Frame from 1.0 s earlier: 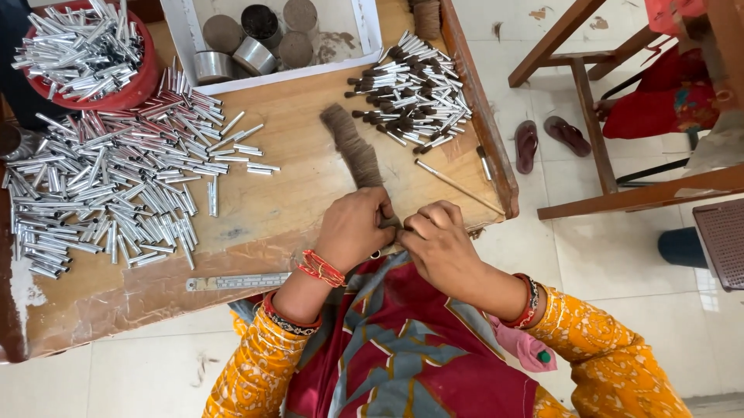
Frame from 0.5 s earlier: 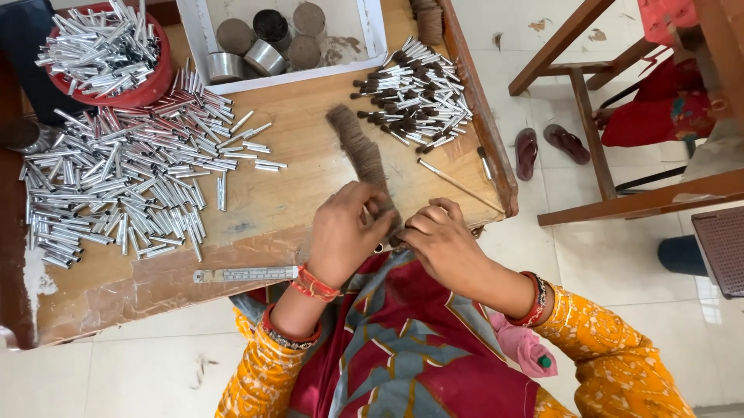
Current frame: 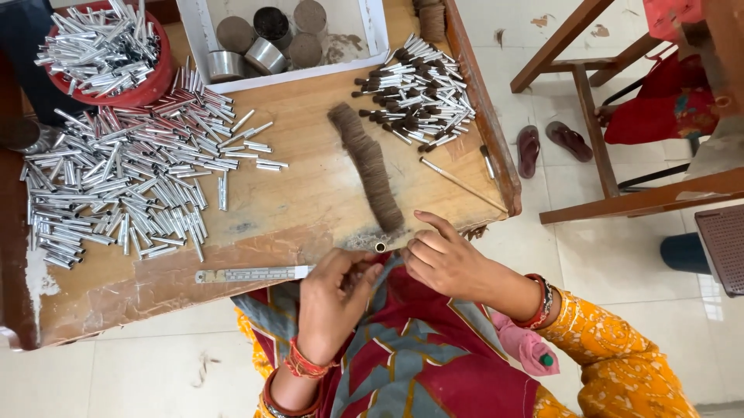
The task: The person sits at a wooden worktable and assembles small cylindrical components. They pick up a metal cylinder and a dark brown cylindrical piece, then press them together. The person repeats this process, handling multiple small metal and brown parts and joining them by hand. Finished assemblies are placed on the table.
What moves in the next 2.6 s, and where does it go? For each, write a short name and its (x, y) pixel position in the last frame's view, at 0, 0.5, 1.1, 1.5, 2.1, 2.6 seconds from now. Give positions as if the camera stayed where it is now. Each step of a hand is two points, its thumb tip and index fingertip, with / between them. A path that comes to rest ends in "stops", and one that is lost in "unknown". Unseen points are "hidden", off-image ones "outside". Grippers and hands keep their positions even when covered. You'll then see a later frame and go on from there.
small brass cylinder: (380, 247) (380, 247) (380, 247) (390, 248) (393, 251) (391, 266)
small tuft of brown bristles: (381, 258) (398, 279) hidden hidden hidden hidden
left hand: (374, 266)/(366, 255) (395, 283)/(393, 280) (368, 280)/(366, 277) (385, 254)/(384, 235) (384, 262)/(383, 237) (390, 272)/(361, 231)
right hand: (409, 264)/(407, 253) (409, 297)/(405, 271) (426, 267)/(423, 262) (409, 245)/(402, 241) (397, 265)/(389, 236) (400, 281)/(390, 251)

